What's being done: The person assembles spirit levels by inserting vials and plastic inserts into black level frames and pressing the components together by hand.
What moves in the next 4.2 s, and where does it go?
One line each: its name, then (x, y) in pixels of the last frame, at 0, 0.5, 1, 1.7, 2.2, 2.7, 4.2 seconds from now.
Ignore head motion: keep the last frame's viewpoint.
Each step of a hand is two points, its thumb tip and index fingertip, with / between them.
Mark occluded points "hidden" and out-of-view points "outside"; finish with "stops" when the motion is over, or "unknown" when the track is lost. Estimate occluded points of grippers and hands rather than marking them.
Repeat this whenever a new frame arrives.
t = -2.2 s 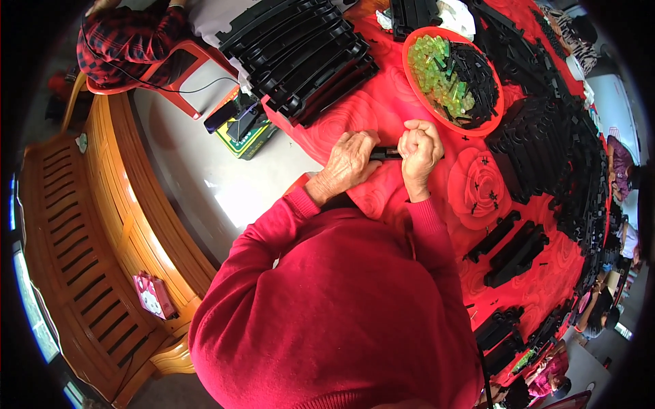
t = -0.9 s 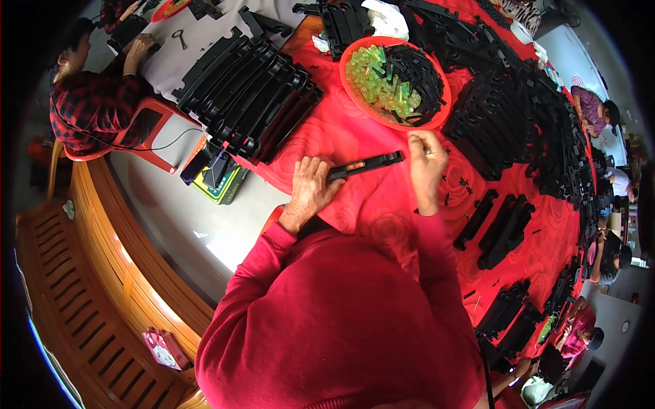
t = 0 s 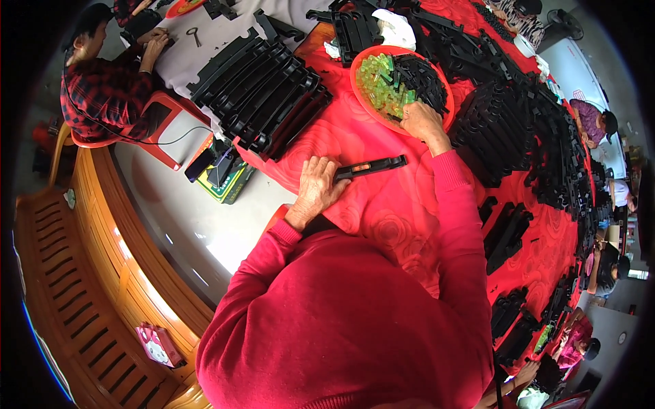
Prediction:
small black plastic strip insert: hidden (416, 101) (368, 171) (368, 198) (373, 177) (364, 168) (362, 172)
left hand: (344, 182)/(338, 167) (349, 178)/(337, 162) (360, 176)/(361, 181) (359, 202)/(357, 201) (345, 195)/(343, 189) (332, 189)/(337, 174) (344, 188)/(358, 172)
right hand: (404, 122)/(408, 119) (416, 106)/(417, 102) (385, 181)/(380, 169) (377, 198)/(378, 198) (382, 175)/(385, 178) (373, 163)/(375, 166) (369, 171)/(374, 172)

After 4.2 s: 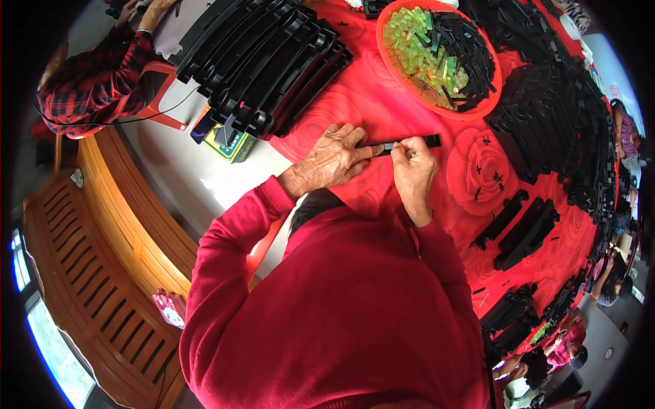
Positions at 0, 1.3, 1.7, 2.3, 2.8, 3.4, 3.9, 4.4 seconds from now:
small black plastic strip insert: (386, 147) (395, 141) (399, 144) (400, 143) (401, 142) (401, 143) (400, 142) hidden
left hand: (363, 164)/(381, 147) (367, 158)/(390, 140) (366, 160)/(394, 138) (369, 161)/(393, 140) (371, 163)/(392, 141) stops
right hand: (394, 145)/(400, 148) (461, 136)/(444, 135) (441, 124)/(430, 114) (440, 127)/(436, 121) (440, 118)/(434, 114) (438, 120)/(435, 118) (433, 117)/(428, 117) (462, 129)/(460, 123)

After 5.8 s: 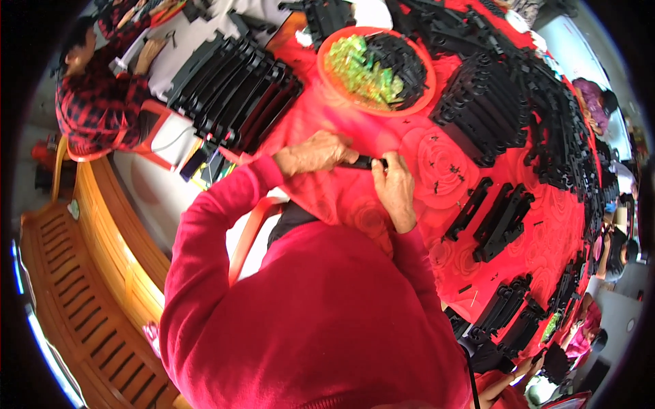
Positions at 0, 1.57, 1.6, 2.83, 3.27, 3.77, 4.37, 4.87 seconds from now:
black spirit level frame: (360, 162) (343, 160) (343, 159) (342, 157) (342, 157) (342, 158) (354, 156) (373, 168)
left hand: (337, 161)/(349, 160) (337, 173)/(339, 162) (337, 173)/(339, 162) (338, 170)/(344, 161) (339, 170)/(346, 160) (336, 173)/(344, 160) (349, 170)/(345, 160) (355, 176)/(354, 168)
right hand: (377, 162)/(386, 158) (395, 141)/(387, 131) (396, 141)/(387, 131) (387, 138)/(381, 133) (388, 140)/(382, 134) (383, 138)/(378, 134) (420, 148)/(429, 129) (410, 144)/(416, 130)

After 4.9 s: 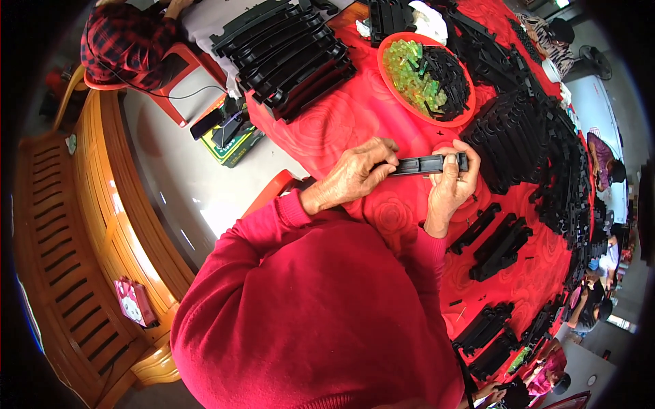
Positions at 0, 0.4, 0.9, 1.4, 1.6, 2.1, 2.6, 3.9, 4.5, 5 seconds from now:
black spirit level frame: (411, 166) (408, 169) (402, 174) (397, 180) (402, 182) (399, 187) (394, 191) (406, 195) (384, 177) (396, 135)
left hand: (392, 169)/(394, 161) (388, 174)/(387, 171) (385, 176)/(387, 176) (393, 180)/(388, 191) (395, 182)/(387, 194) (390, 187)/(381, 200) (384, 190)/(383, 199) (390, 194)/(397, 191) (370, 175)/(373, 164) (384, 147)/(372, 121)
right hand: (451, 153)/(458, 142) (447, 154)/(455, 140) (439, 161)/(447, 145) (426, 166)/(435, 151) (425, 170)/(435, 157) (413, 179)/(422, 168) (405, 186)/(415, 173) (442, 191)/(455, 182) (393, 182)/(402, 167) (393, 150)/(399, 160)

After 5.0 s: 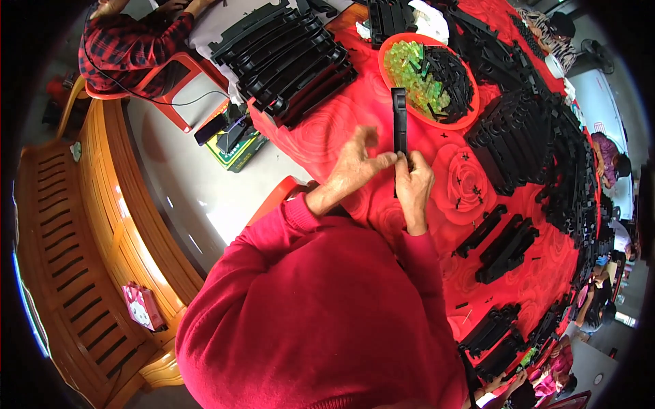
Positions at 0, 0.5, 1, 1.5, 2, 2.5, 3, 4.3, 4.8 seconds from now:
black spirit level frame: (400, 138) (412, 145) (423, 158) (411, 167) (410, 168) (400, 171) (397, 170) (404, 204) (412, 208)
left hand: (388, 151)/(375, 125) (406, 151)/(405, 153) (414, 164)/(410, 163) (406, 171)/(400, 173) (407, 172)/(400, 175) (398, 175)/(392, 181) (392, 173)/(388, 181) (396, 201)/(387, 193) (403, 205)/(407, 194)
right hand: (397, 153)/(403, 164) (396, 165)/(405, 157) (479, 150)/(477, 125) (441, 128)/(433, 126) (438, 134)/(433, 132) (423, 145)/(424, 143) (417, 147)/(418, 148) (422, 220)/(431, 205) (409, 222)/(412, 214)

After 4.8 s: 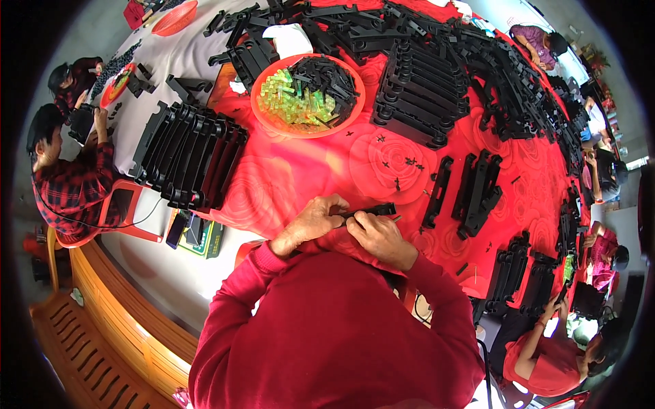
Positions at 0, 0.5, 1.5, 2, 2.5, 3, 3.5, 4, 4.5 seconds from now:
black spirit level frame: (356, 215) (403, 127) stops
black spirit level frame: (437, 192) (437, 192) (437, 192) (438, 192) (337, 177) (281, 186) (289, 186) (286, 185) (284, 182)
left hand: (345, 217)/(345, 206) (288, 206)/(287, 201) (290, 213)/(288, 207) (290, 213)/(288, 207) (289, 218)/(289, 213) (274, 217)/(269, 205) (280, 203)/(265, 187) stops
right hand: (358, 230)/(355, 222) (423, 130)/(421, 128) (463, 155)/(468, 156) (432, 197)/(447, 202) (365, 189)/(365, 171) (320, 176)/(310, 161) (359, 135)/(355, 128) (317, 109)/(317, 104) (298, 113)/(301, 103)

